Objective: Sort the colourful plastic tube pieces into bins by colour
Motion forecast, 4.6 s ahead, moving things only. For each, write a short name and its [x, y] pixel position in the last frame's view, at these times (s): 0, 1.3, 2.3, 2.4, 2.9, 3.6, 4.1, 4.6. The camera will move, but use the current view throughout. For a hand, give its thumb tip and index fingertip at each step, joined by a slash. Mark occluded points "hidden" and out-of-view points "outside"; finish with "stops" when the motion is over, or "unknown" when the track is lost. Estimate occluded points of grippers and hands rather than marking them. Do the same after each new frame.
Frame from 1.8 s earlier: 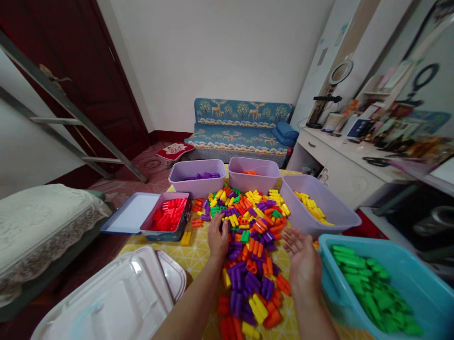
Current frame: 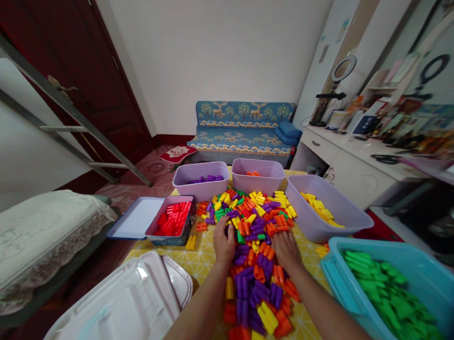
left hand: [230, 226]/[230, 218] [230, 226]/[230, 218] [229, 227]/[232, 217] [229, 228]/[233, 218] [238, 236]/[246, 228] [241, 232]/[243, 233] [241, 233]/[241, 226] [241, 234]/[241, 224]

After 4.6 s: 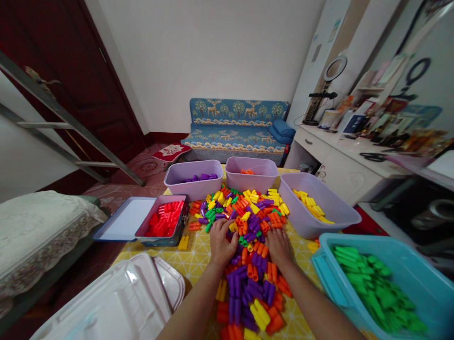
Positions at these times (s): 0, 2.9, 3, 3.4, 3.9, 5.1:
left hand: [235, 232]/[235, 222] [186, 249]/[195, 241] [185, 249]/[194, 242] [187, 257]/[188, 250] [202, 248]/[207, 244] [222, 230]/[226, 230]

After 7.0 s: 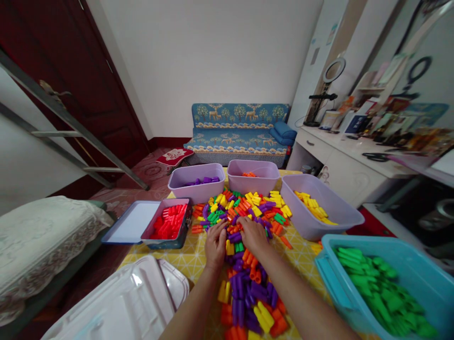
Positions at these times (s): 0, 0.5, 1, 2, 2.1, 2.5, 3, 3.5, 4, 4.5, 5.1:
yellow tube piece: hidden hidden hidden hidden [257, 209] [258, 211] [307, 193] hidden hidden hidden hidden
right hand: [243, 231]/[237, 223] [248, 224]/[247, 226] unknown

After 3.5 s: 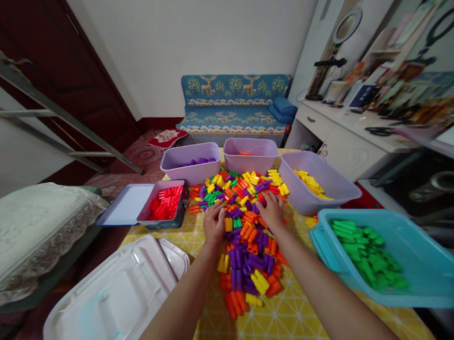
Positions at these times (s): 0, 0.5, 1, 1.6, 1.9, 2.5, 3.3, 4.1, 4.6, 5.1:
right hand: [259, 202]/[261, 194] [248, 217]/[243, 206] [249, 217]/[246, 207] [253, 211]/[251, 208] [284, 179]/[287, 180] [301, 181]/[310, 178] [305, 180]/[314, 178] [275, 215]/[272, 207] [270, 214]/[263, 211] [263, 216]/[264, 210]

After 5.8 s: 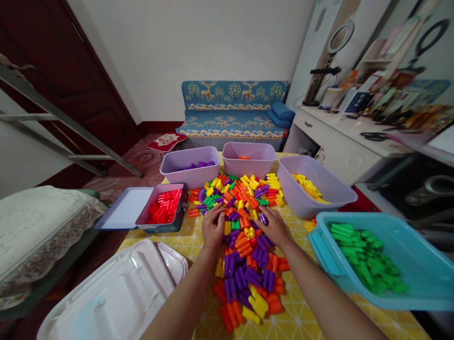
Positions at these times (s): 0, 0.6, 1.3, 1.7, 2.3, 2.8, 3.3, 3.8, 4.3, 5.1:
left hand: [223, 214]/[226, 211] [222, 214]/[226, 211] [221, 214]/[225, 211] [223, 214]/[226, 210] [232, 219]/[232, 213] [215, 213]/[220, 212] [226, 217]/[230, 215] [232, 220]/[232, 215] [222, 215]/[222, 212] [225, 216]/[222, 216]

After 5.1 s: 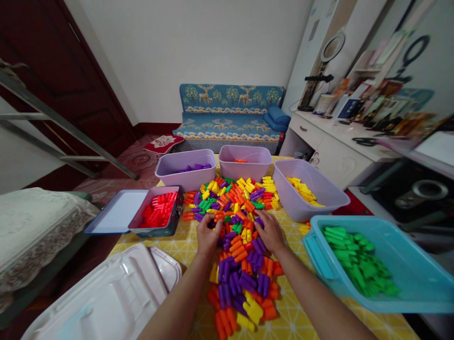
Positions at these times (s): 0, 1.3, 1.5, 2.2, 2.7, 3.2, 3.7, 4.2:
orange tube piece: [218, 216] [230, 149] hidden hidden hidden hidden hidden hidden
green tube piece: hidden hidden hidden hidden [213, 210] [215, 215] stops
left hand: [221, 220]/[218, 220] [229, 162]/[228, 156] [228, 190]/[229, 182] [221, 205]/[223, 208] [215, 213]/[215, 205] [216, 217]/[216, 212] [222, 242]/[225, 227] [255, 299]/[255, 266]

